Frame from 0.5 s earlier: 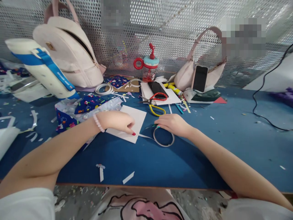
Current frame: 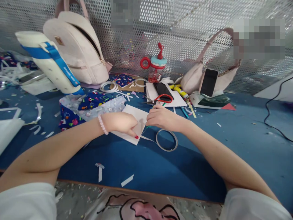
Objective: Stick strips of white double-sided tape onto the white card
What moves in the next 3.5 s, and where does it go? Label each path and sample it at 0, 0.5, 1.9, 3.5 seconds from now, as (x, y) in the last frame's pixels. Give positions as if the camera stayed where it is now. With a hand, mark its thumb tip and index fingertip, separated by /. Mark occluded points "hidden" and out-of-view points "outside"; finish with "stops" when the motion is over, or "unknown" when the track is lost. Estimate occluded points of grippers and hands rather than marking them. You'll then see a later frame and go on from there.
left hand: (137, 137)/(128, 131) (138, 134)/(129, 130) (139, 144)/(131, 131) unknown

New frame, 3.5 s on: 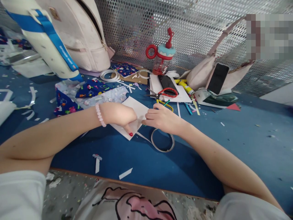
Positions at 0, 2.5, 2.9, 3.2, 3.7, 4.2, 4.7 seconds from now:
green craft knife: (157, 111) (166, 115) (179, 106) (177, 108) (175, 109) (183, 112) (183, 112)
right hand: (146, 121)/(145, 123) (158, 116)/(157, 116) (176, 105)/(176, 100) (176, 107)/(177, 108) (175, 106)/(175, 110) (144, 134)/(150, 134) (147, 139)/(149, 140)

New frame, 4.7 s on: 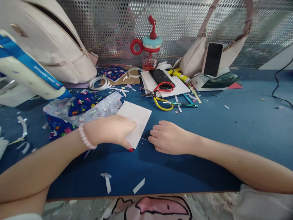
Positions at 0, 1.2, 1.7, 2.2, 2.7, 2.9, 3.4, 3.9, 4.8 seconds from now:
white card: (131, 124) (134, 112) (138, 127) (143, 141) stops
left hand: (132, 148)/(127, 135) (127, 120)/(130, 123) unknown
right hand: (153, 143)/(156, 143) (161, 137)/(164, 137) (171, 139)/(172, 142) (165, 132)/(169, 133) (162, 139)/(164, 141) stops

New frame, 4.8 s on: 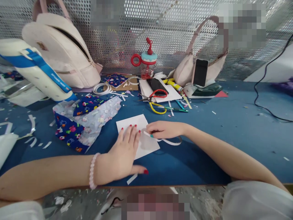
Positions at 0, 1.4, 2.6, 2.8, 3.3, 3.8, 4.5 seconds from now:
left hand: (146, 172)/(139, 135) (127, 140)/(130, 117) (152, 197)/(162, 158) (149, 167)/(150, 139) (151, 189)/(150, 145) (140, 164)/(139, 133) (144, 160)/(141, 134)

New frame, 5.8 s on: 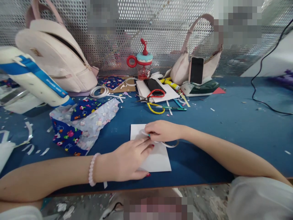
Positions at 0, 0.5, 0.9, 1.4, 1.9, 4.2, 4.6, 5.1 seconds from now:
roll of white double-sided tape: (169, 139) (168, 138) (168, 138) (168, 138) (168, 140) (169, 134) (165, 138) (175, 149)
left hand: (149, 175)/(153, 148) (151, 172)/(154, 147) (152, 172)/(155, 147) (152, 173)/(155, 147) (144, 135)/(140, 136) (139, 143)/(137, 144) (136, 137)/(134, 139) (135, 134)/(132, 137)

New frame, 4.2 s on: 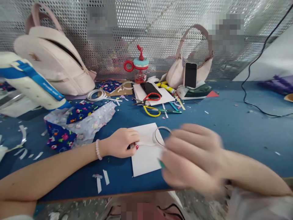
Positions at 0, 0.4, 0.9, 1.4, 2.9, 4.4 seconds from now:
roll of white double-sided tape: (164, 137) (160, 141) (170, 151) (167, 152) (166, 150) (151, 138)
left hand: (134, 145)/(133, 147) (131, 140)/(130, 142) (131, 137)/(128, 140) (131, 136)/(128, 140) (131, 127)/(125, 134) (128, 132)/(126, 134)

